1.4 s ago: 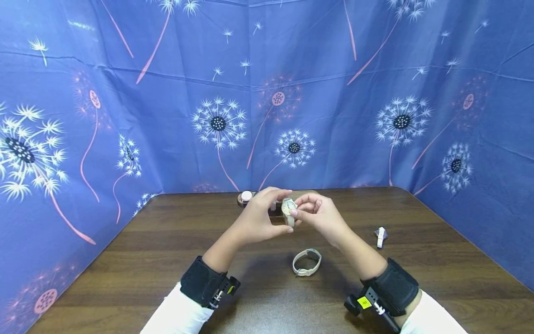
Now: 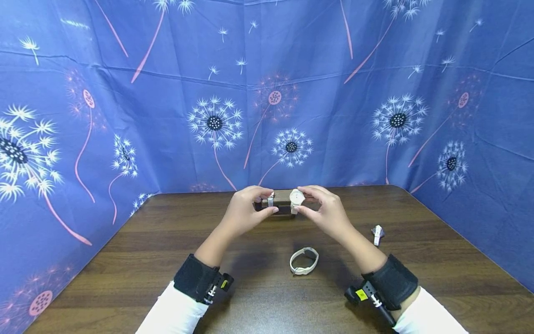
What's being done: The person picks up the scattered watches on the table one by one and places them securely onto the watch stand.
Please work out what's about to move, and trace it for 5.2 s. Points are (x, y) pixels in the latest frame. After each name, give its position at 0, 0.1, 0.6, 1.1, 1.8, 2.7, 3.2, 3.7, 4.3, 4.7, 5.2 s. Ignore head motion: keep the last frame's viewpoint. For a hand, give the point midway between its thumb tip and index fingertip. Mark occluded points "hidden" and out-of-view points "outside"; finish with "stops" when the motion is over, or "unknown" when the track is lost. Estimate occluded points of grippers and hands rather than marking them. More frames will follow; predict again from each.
white watch with hexagonal face: (296, 199) (304, 195) (327, 186) (319, 193) (315, 195) (301, 196) (290, 197) (285, 196) stops
left hand: (279, 202) (274, 199) (238, 189) (238, 200) stops
right hand: (303, 200) (310, 196) (333, 187) (325, 192) (318, 196) (304, 197) (293, 198) (287, 197) stops

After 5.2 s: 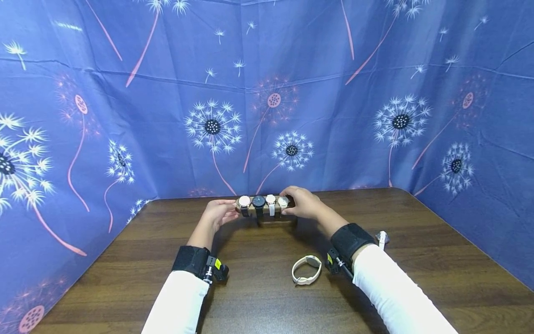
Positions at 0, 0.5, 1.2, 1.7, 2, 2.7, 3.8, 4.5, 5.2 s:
white watch with cream strap: (307, 270) (307, 270) (307, 270) (305, 270) (301, 256) (284, 230) (286, 218) (317, 197) (333, 195)
left hand: (240, 205) (236, 202) (253, 219) (254, 224) (258, 226) (285, 235) (285, 228) (257, 206) (235, 199)
right hand: (287, 205) (296, 203) (313, 247) (318, 264) (309, 247) (290, 222) (287, 220) (322, 196) (338, 195)

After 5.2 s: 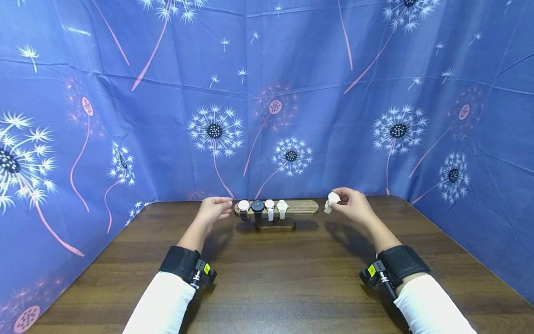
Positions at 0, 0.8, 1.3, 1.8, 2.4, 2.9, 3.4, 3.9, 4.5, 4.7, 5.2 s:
white watch with cream strap: (332, 200) (316, 203) (306, 204) (297, 204) stops
right hand: (337, 200) (319, 204) (309, 204) (300, 205) (296, 205) (299, 206) (298, 208) (299, 207) (344, 200) (366, 211) (386, 233)

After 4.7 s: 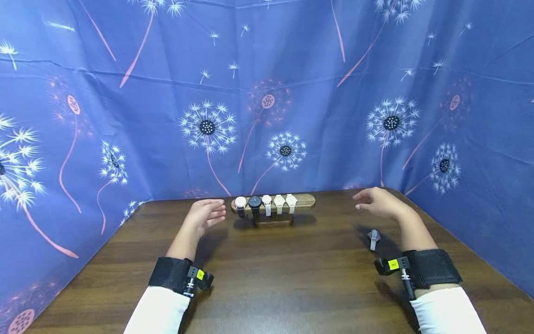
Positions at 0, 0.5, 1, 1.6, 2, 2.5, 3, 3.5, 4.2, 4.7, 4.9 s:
round rose-gold watch with white strap: (374, 239) (374, 239) (380, 242) (340, 212) (302, 200) (278, 201) (280, 199) (275, 200) (280, 200) stops
left hand: (226, 203) (222, 199) (233, 202) (239, 201) (277, 196) (290, 201) (291, 203) (282, 197) (283, 197) (286, 197) (288, 197)
right hand: (360, 204) (380, 225) (384, 231) (345, 205) (308, 191) (292, 190) (290, 197) stops

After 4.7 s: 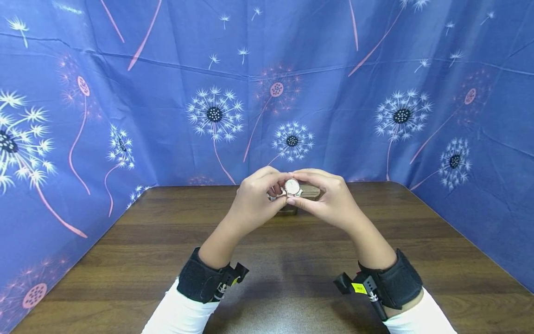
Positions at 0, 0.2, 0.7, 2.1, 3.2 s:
round rose-gold watch with white strap: (292, 187) (292, 187) (328, 169) (321, 188) (310, 190)
left hand: (293, 187) (296, 187) (238, 156) (241, 192) (243, 193)
right hand: (295, 191) (296, 189) (333, 169) (326, 187) (315, 190)

